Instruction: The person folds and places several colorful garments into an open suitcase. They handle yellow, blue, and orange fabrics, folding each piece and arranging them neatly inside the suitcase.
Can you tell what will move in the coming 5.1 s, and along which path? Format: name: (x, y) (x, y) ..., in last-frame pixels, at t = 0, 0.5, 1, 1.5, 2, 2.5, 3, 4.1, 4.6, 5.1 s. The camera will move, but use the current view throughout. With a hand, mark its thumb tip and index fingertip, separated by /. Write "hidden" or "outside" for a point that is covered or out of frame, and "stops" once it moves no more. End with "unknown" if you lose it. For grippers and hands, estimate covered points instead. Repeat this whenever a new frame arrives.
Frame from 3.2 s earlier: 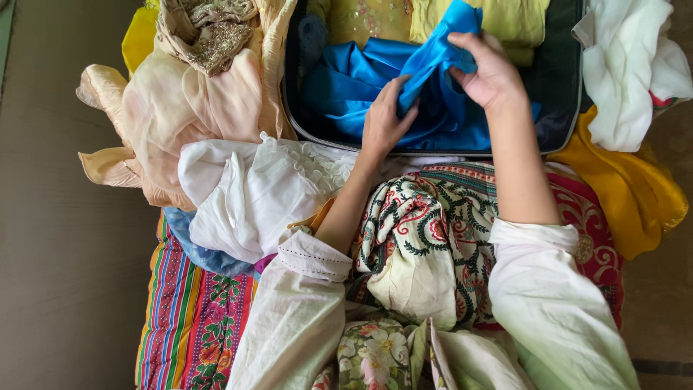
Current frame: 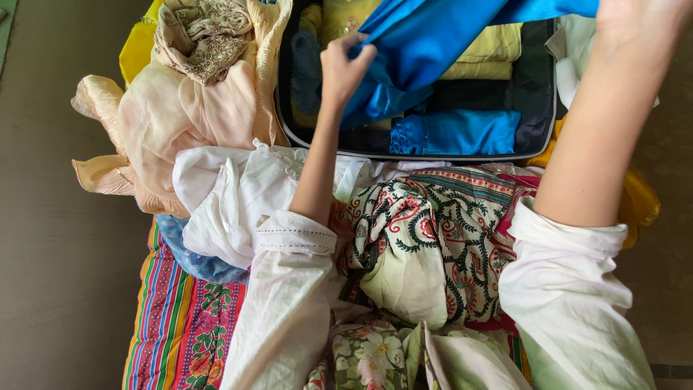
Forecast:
blue satin garment: (428, 43) (428, 41) (429, 38) (423, 71) (414, 69) (415, 55) (414, 57) (380, 61) (374, 48) (385, 55)

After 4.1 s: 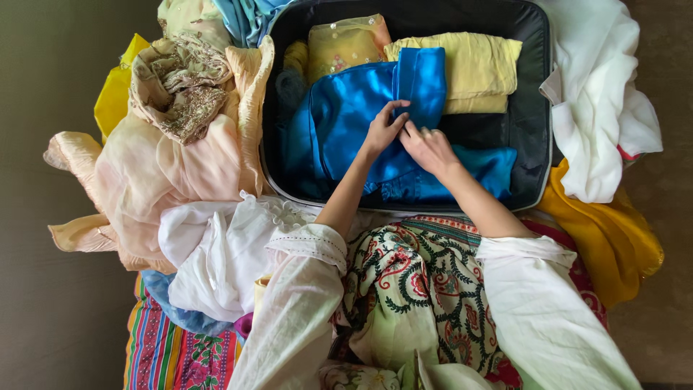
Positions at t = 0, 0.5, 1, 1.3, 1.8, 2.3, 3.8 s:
blue satin garment: (368, 119) (361, 113) (372, 118) (371, 122) (377, 123) (380, 121) (350, 126)
left hand: (406, 117)/(405, 105) (385, 108)/(394, 71) (373, 107)/(376, 71) (372, 105)/(376, 69) (371, 107)/(378, 76) (370, 103)/(373, 86) (320, 90)/(349, 83)
right hand: (413, 137)/(408, 130) (402, 145)/(398, 144) (451, 112)/(450, 115) (424, 149)/(436, 136) (423, 151)/(417, 140) (424, 160)/(426, 109) (370, 134)/(378, 124)

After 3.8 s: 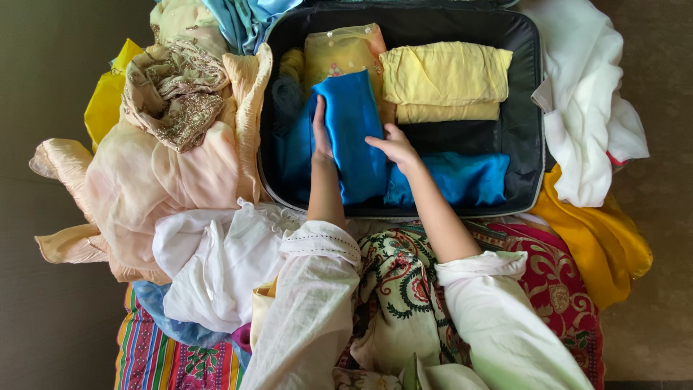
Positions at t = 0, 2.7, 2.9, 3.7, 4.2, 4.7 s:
blue satin garment: (349, 132) (456, 90) (441, 107) (410, 115) (412, 119) (403, 122)
left hand: (320, 96)/(348, 89) (281, 101)/(279, 95) (265, 64)/(245, 55) (262, 50)/(264, 55) (408, 135)/(406, 125) (454, 151)/(448, 142)

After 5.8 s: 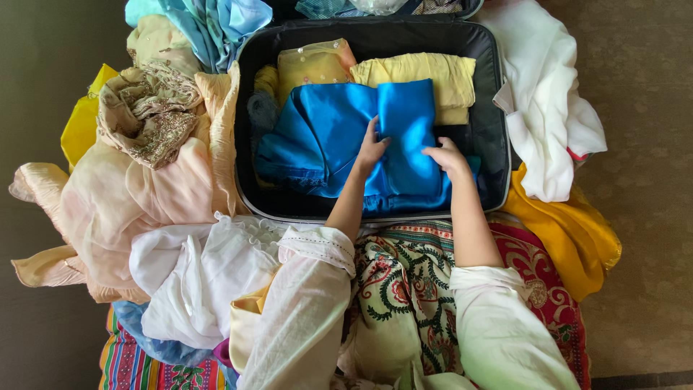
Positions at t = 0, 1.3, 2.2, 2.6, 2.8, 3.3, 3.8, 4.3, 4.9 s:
blue satin garment: (368, 135) (359, 140) (386, 142) (408, 146) (405, 147) (400, 147) (380, 146) (375, 145) (355, 140)
left hand: (391, 139)/(383, 113) (362, 121)/(383, 124) (392, 138)/(380, 121) (385, 162)/(381, 128) (371, 161)/(372, 137) (326, 151)/(325, 149) (296, 138)/(273, 113) (286, 125)/(263, 104) (397, 125)/(405, 134)
right hand: (423, 150)/(441, 139) (401, 134)/(398, 133) (418, 129)/(431, 117) (443, 137)/(455, 127) (443, 140)/(457, 127) (446, 139)/(457, 129) (446, 138)/(460, 126) (454, 133)/(466, 122) (403, 144)/(409, 127)

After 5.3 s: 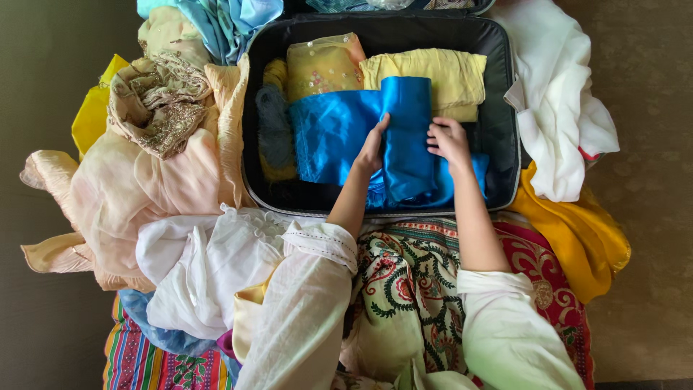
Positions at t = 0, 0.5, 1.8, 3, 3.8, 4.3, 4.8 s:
blue satin garment: (374, 135) (377, 134) (378, 134) (369, 135) (399, 137) (389, 117) (379, 123)
left hand: (387, 115)/(404, 122) (382, 115)/(391, 118) (398, 131)/(398, 122) (369, 122)/(382, 125) (383, 118)/(373, 117) (361, 117)/(384, 111) (350, 111)/(379, 102)
right hand: (428, 132)/(431, 123) (426, 176)/(438, 158) (421, 154)/(419, 153) (409, 130)/(406, 121) (412, 134)/(413, 120) (364, 150)/(367, 114) (408, 149)/(407, 130)

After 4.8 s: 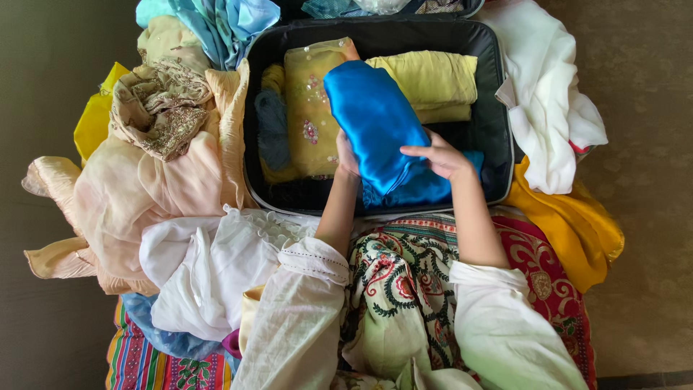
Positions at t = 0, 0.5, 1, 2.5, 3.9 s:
blue satin garment: (376, 125) (422, 148) (420, 173) (425, 144) (423, 145)
left hand: (348, 113)/(376, 103) (362, 121)/(379, 128) (384, 185)/(373, 169) (389, 138)/(375, 115) (394, 134)/(383, 129)
right hand: (405, 149)/(404, 130) (456, 158)/(447, 148) (455, 175)/(450, 157) (469, 133)/(462, 129) (459, 129)/(467, 117)

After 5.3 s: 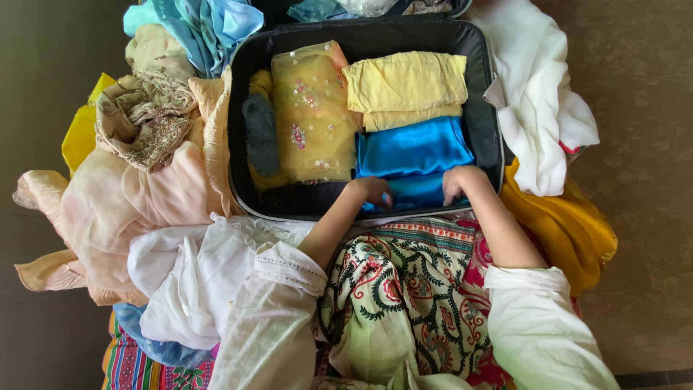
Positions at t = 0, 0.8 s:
left hand: (388, 212)/(390, 203) (379, 158)/(368, 161)
right hand: (446, 205)/(450, 199) (447, 149)/(455, 142)

